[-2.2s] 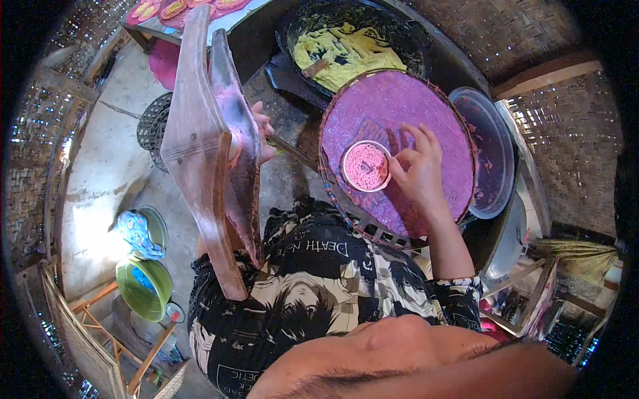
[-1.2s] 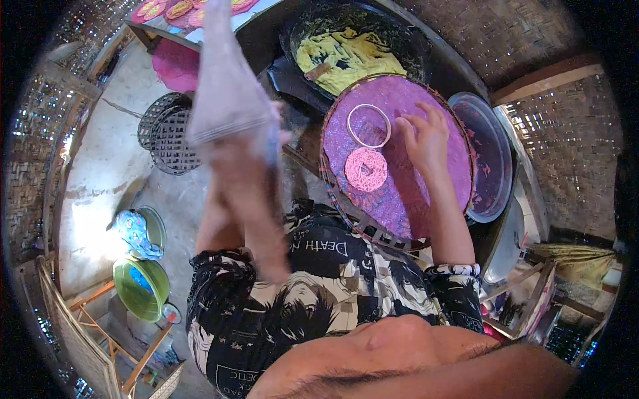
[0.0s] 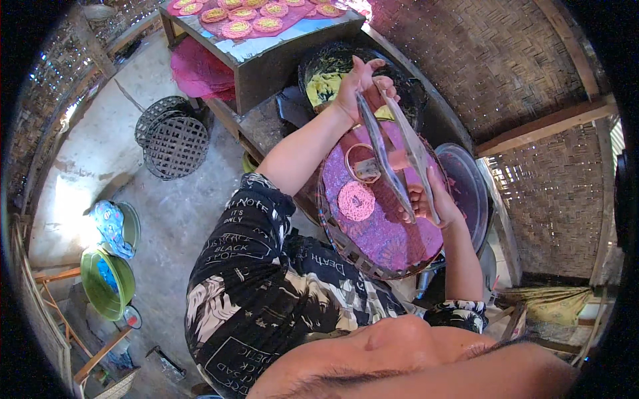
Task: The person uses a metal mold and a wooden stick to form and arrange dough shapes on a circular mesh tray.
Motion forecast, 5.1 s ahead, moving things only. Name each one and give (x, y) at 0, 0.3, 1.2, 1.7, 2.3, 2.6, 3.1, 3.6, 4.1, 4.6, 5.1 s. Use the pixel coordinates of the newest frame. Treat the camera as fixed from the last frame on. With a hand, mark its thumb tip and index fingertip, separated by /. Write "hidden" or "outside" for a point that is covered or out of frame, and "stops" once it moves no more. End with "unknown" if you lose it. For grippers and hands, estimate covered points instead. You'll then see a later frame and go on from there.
white ring mold: (363, 163) (363, 163) (363, 163) (363, 163) (366, 157) (361, 162) (390, 199) (375, 231) (385, 227) stops
wooden press handle with plunger: (413, 150) (409, 134) (402, 132) (343, 112) (217, 141) (214, 140) (203, 148) (222, 148) (429, 200) (428, 227) (414, 213)
wooden press handle with metal cylinder: (381, 158) (383, 143) (381, 136) (319, 145) (247, 160) (246, 162) (234, 164) (257, 165) (401, 195) (404, 229) (394, 213)
left hand: (351, 57)/(385, 63) (352, 41)/(383, 50) (346, 35)/(388, 47) (331, 114)/(341, 106) (246, 118)/(261, 109) (239, 121)/(255, 112) (236, 125)/(252, 117) (262, 129)/(275, 121) (405, 181)/(422, 152) (401, 120)/(422, 142) (390, 100)/(410, 125)
right hand: (431, 167)/(402, 194) (426, 155)/(404, 173) (419, 161)/(410, 180) (395, 153)/(390, 156) (388, 165)/(390, 165) (384, 167)/(387, 168) (414, 203)/(417, 204) (400, 235)/(403, 238) (425, 244)/(397, 237) (440, 247)/(419, 272) (422, 236)/(408, 253)

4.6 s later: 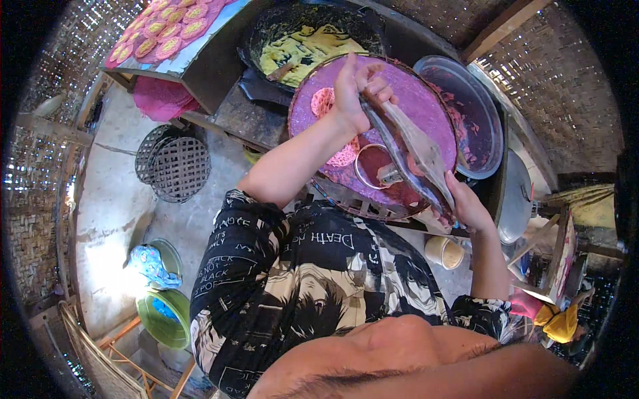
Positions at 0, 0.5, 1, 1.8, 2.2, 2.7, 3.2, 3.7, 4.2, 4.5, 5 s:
wooden press handle with plunger: (424, 152) (404, 142) (422, 150) (424, 124) (409, 124) (505, 121) (530, 158) (487, 115) (153, 265) (166, 298) (178, 254)
wooden press handle with metal cylinder: (399, 163) (383, 149) (401, 152) (404, 130) (388, 132) (454, 140) (438, 141) (450, 149) (166, 377) (187, 392) (163, 342)
wooden stick for pink dough: (460, 148) (460, 148) (460, 148) (460, 148) (460, 148) (460, 148) (460, 148) (460, 148) (434, 139) (452, 155) (428, 155)
left hand: (349, 51)/(381, 64) (328, 37)/(360, 52) (354, 44)/(390, 64) (372, 159)/(366, 151) (380, 180)/(376, 139) (445, 130)/(440, 123) (426, 154)/(420, 143) (458, 167)/(443, 92) (174, 380)/(143, 346) (182, 385)/(146, 359) (172, 343)/(148, 319)
right hand: (448, 170)/(434, 204) (425, 164)/(418, 186) (442, 178)/(436, 198) (448, 156)/(438, 169) (439, 151)/(433, 163) (492, 124)/(514, 92) (533, 143)/(551, 126) (508, 121)/(512, 107) (442, 128)/(441, 123) (458, 141)/(460, 139) (426, 152)/(426, 158)

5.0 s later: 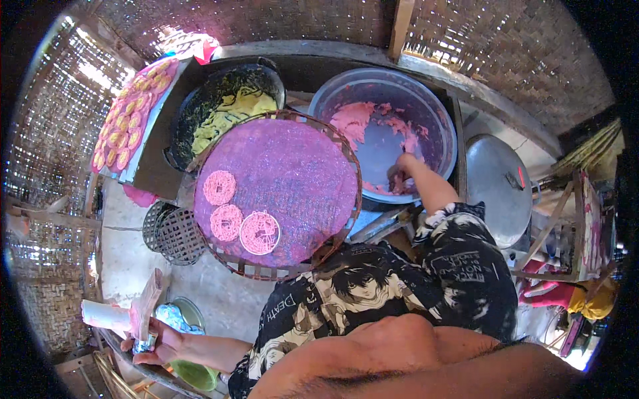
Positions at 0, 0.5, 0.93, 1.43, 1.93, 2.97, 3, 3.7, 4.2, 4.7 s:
wooden press handle with plunger: (143, 314) (154, 330) (154, 329) (160, 340) (168, 327) (183, 228) (185, 222) (226, 269) (192, 244) (187, 223)
wooden press handle with metal cylinder: (135, 362) (152, 381) (148, 381) (160, 393) (156, 375) (204, 231) (206, 227) (199, 236) (197, 215) (177, 179)
wooden stick for pink dough: (398, 178) (397, 176) (393, 168) (405, 128) (410, 121) (214, 246) (220, 256) (257, 240) (215, 210) (152, 184)
left hand: (140, 363)/(127, 349) (156, 381)/(143, 369) (156, 383)/(145, 373) (159, 389)/(149, 380) (153, 370)/(143, 363) (204, 235)/(196, 219) (205, 232)/(198, 215) (211, 237)/(206, 216) (192, 217)/(185, 201) (181, 187)/(182, 174)
right hand: (393, 176)/(394, 183) (388, 167)/(392, 163) (385, 155)/(388, 153) (405, 129)/(408, 128) (415, 129)/(415, 126) (210, 244)/(195, 236) (210, 257)/(192, 251) (278, 252)/(279, 232) (200, 229)/(218, 216) (158, 203)/(139, 196)

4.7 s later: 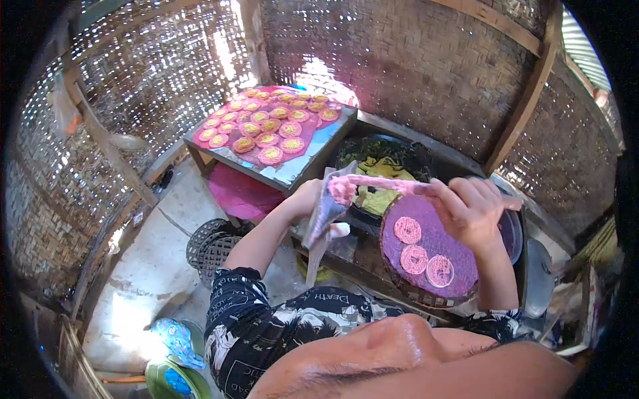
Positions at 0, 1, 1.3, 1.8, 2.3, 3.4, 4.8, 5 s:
wooden press handle with plunger: (319, 242) (375, 222) (371, 218) (380, 221) (379, 228) (417, 161) (497, 226) (495, 230)
wooden press handle with metal cylinder: (332, 201) (361, 194) (354, 186) (365, 186) (361, 182) (445, 243) (468, 225) (463, 239)
wooden stick for pink dough: (419, 189) (389, 204) (423, 194) (418, 176) (431, 191) hidden hidden hidden
left hand: (336, 209)/(335, 200) (355, 179)/(361, 172) (337, 166)/(349, 164) (357, 169)/(367, 165) (388, 173)/(386, 159) (411, 195)/(415, 167) (458, 195)/(482, 179) (457, 152)/(494, 167)
right hand: (435, 202)/(432, 190) (400, 215)/(396, 213) (427, 209)/(432, 200) (423, 192)/(429, 186) (439, 204)/(443, 197) (472, 223)/(441, 222) (502, 276)/(471, 266) (511, 276)/(473, 277)

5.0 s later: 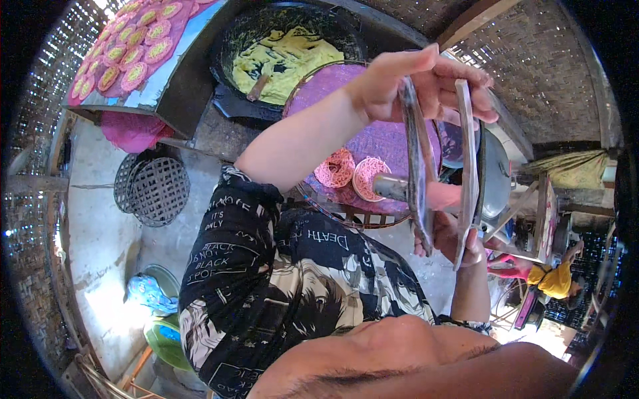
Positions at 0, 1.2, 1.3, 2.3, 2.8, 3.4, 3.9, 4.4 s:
wooden press handle with plunger: (468, 175) (411, 175) (410, 172) (191, 155) (195, 153) (198, 151) (193, 156) (195, 160)
wooden press handle with metal cylinder: (416, 175) (382, 173) (381, 171) (233, 154) (238, 155) (242, 153) (238, 157) (240, 159)
left hand: (422, 39)/(482, 78) (361, 62)/(371, 91) (357, 57)/(371, 87) (251, 145)/(250, 120) (254, 147)/(252, 126) (257, 148)/(254, 132) (256, 157)/(249, 136) (261, 162)/(251, 139)
right hand: (478, 237)/(424, 210) (425, 207)/(406, 223) (421, 205)/(403, 220) (376, 186)/(378, 155) (374, 192)/(374, 160) (374, 197)/(375, 163) (394, 176)/(397, 175) (397, 177)/(401, 176)

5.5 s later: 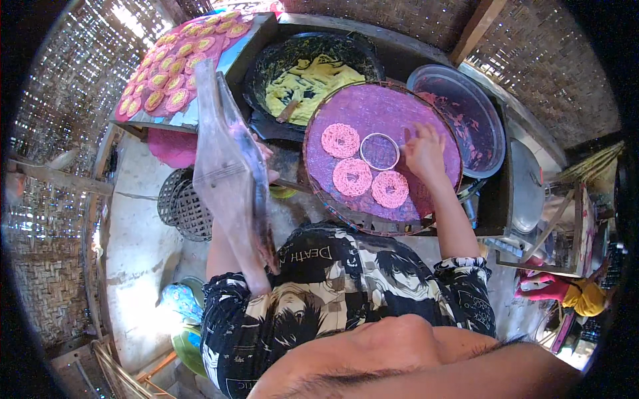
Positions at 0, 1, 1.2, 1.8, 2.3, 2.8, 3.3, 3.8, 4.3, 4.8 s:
wooden press handle with plunger: (222, 175) (421, 129) (413, 130) (411, 129) (382, 128) (351, 113) (216, 178) (214, 184) (216, 186) (214, 189)
wooden press handle with metal cylinder: (255, 165) (397, 145) (391, 145) (392, 136) (364, 133) (306, 155) (246, 180) (243, 182) (244, 185) (243, 188)
left hand: (264, 166)/(257, 152) (346, 55)/(371, 64) (336, 58)/(359, 65) (335, 58)/(356, 68) (303, 51)/(336, 53) (354, 130)/(348, 106) (224, 152)/(240, 151) (221, 158)/(231, 153) (213, 164)/(228, 164) (219, 165)/(236, 164)
right hand: (402, 148)/(406, 143) (443, 139)/(427, 166) (431, 142)/(419, 169) (433, 138)/(432, 159) (406, 140)/(411, 162) (402, 140)/(393, 127) (386, 184)/(401, 149) (385, 177)/(399, 142) (386, 170)/(397, 138) (394, 174)/(401, 141)

